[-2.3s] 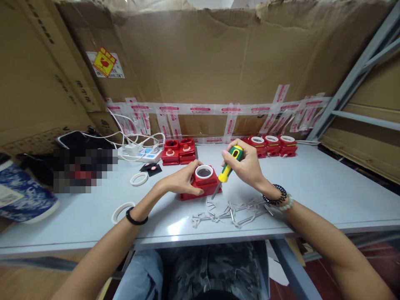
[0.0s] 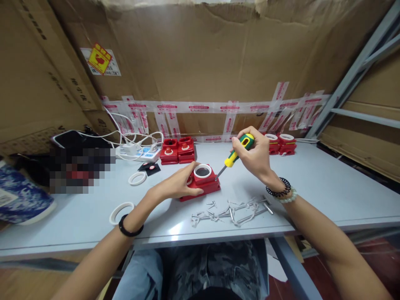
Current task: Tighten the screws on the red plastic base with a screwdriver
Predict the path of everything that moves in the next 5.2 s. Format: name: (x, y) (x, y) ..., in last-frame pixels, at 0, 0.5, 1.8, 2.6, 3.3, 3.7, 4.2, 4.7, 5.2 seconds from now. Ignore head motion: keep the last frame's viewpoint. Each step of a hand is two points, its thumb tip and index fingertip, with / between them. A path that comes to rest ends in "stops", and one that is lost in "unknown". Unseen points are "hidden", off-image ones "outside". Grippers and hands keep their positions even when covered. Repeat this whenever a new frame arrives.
green and yellow screwdriver: (236, 154) (231, 154) (220, 155) (220, 155) (216, 155) (216, 153) (218, 153) (216, 155) (221, 154)
right hand: (233, 139)/(238, 140) (226, 139)/(231, 142) (212, 147)/(212, 137) (214, 147)/(210, 130) (211, 151)/(205, 135) (214, 150)/(206, 131) (212, 150)/(207, 133) (208, 153)/(205, 138) (211, 144)/(209, 135)

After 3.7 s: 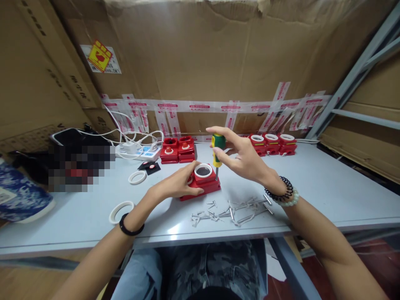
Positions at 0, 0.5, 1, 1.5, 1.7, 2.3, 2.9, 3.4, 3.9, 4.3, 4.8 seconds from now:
green and yellow screwdriver: (217, 152) (219, 153) (217, 154) (222, 154) (222, 154) (222, 152) (223, 152) (226, 153) (224, 151) (236, 145) (245, 147)
red plastic base with white ring: (200, 183) (201, 183) (200, 183) (200, 183) (201, 184) (200, 184) (200, 183) (200, 184) (200, 184) (201, 183) (194, 175)
left hand: (204, 191)/(205, 171) (204, 191)/(205, 170) (204, 191)/(205, 171) (204, 191)/(205, 170) (204, 191)/(205, 171) (204, 191)/(205, 170) (205, 191)/(205, 170) (205, 191)/(205, 169) (205, 191)/(205, 169) (205, 191)/(205, 168) (189, 166)/(196, 153)
right hand: (215, 149)/(207, 131) (213, 150)/(208, 133) (209, 153)/(206, 137) (212, 144)/(211, 134) (218, 142)/(213, 134) (220, 150)/(212, 133) (218, 148)/(212, 128) (215, 142)/(221, 141) (213, 144)/(224, 141) (227, 133)/(241, 132) (236, 138)/(250, 135)

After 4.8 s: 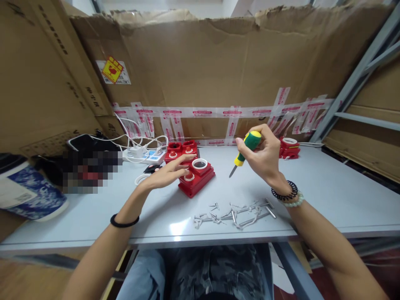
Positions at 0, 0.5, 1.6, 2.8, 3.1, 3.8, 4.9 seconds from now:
green and yellow screwdriver: (245, 151) (240, 156) (223, 171) (239, 153) (238, 153) (237, 153) (221, 160)
red plastic base with white ring: (196, 178) (199, 177) (198, 183) (203, 190) stops
left hand: (192, 170)/(198, 157) (201, 186)/(198, 169) (200, 192)/(201, 166) (205, 207)/(204, 177) stops
right hand: (236, 142)/(249, 139) (230, 148)/(241, 145) (213, 163)/(224, 160) (233, 139)/(245, 140) (233, 139)/(244, 139) (231, 141)/(242, 140) (214, 151)/(212, 140)

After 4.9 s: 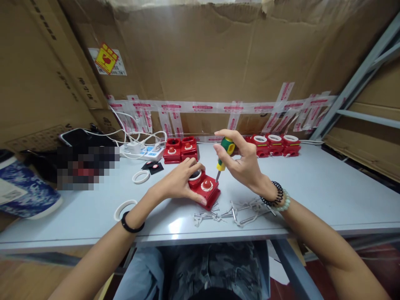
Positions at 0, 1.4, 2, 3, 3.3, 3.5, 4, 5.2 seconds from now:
green and yellow screwdriver: (224, 157) (219, 156) (217, 155) (221, 157) (222, 157) (223, 155) (224, 156) (232, 148)
left hand: (207, 206)/(204, 175) (207, 206)/(204, 174) (207, 207)/(204, 175) (207, 206)/(205, 174) (207, 207)/(205, 174) (208, 207)/(205, 175) (208, 207)/(204, 175) (209, 191)/(205, 169)
right hand: (216, 147)/(214, 136) (210, 152)/(211, 136) (215, 149)/(206, 134) (214, 153)/(212, 131) (213, 152)/(214, 137) (220, 151)/(213, 134) (222, 151)/(213, 138) (227, 140)/(233, 136)

